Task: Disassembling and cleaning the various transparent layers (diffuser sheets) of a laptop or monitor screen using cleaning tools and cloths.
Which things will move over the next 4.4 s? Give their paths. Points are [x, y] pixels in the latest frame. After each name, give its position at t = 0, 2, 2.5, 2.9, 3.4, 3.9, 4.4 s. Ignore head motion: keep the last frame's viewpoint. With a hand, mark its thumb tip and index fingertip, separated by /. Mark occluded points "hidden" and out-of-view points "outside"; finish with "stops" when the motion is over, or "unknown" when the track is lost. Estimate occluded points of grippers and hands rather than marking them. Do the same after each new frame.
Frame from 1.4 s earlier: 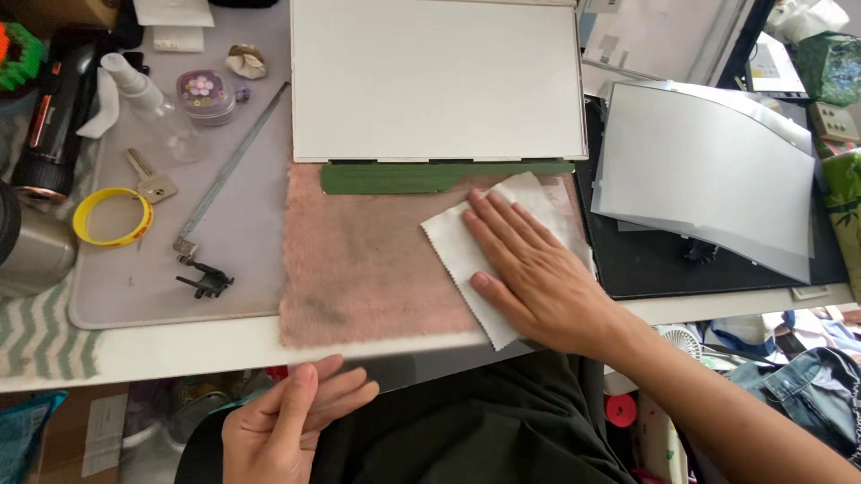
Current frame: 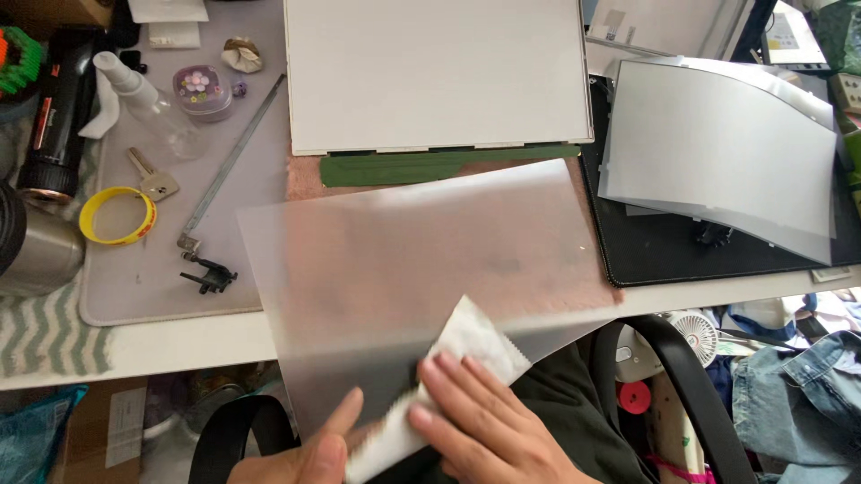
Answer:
translucent plastic diffuser sheet: [425, 296] hidden [409, 306] [417, 315] [412, 325] [433, 319] [445, 316]
yellow-green and white cleaning cloth: [444, 387] [546, 305] [629, 301] [541, 297] [477, 299] [508, 251] [518, 231]
right hand: [440, 452]/[422, 396] [526, 364]/[517, 296] [700, 257]/[629, 237] [624, 312]/[591, 308] [476, 401]/[466, 285] [496, 326]/[506, 232] [497, 300]/[505, 209]

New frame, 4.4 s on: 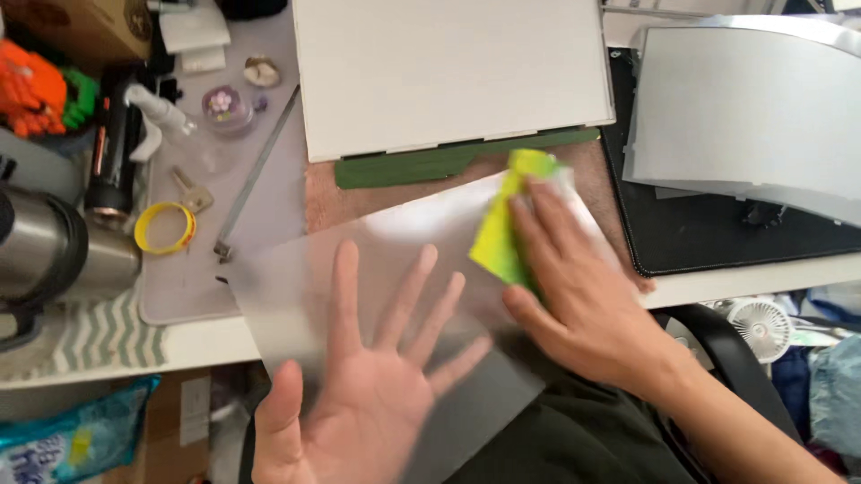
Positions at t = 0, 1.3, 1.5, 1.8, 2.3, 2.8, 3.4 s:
translucent plastic diffuser sheet: [430, 315] [451, 305] [450, 301] [440, 310] [457, 299] [451, 306] [456, 317]
yellow-green and white cleaning cloth: [522, 223] [379, 272] [341, 374] [439, 345] [341, 302] [475, 347] [600, 283]
left hand: [302, 364]/[353, 245] [302, 351]/[384, 265] [258, 340]/[342, 253] [254, 348]/[352, 241] [263, 336]/[345, 248] [273, 339]/[363, 252] [263, 342]/[368, 246]
right hand: [501, 295]/[509, 201] [378, 417]/[370, 257] [383, 465]/[331, 367] outside/[404, 343] [348, 480]/[317, 287] outside/[449, 350] [609, 357]/[595, 273]

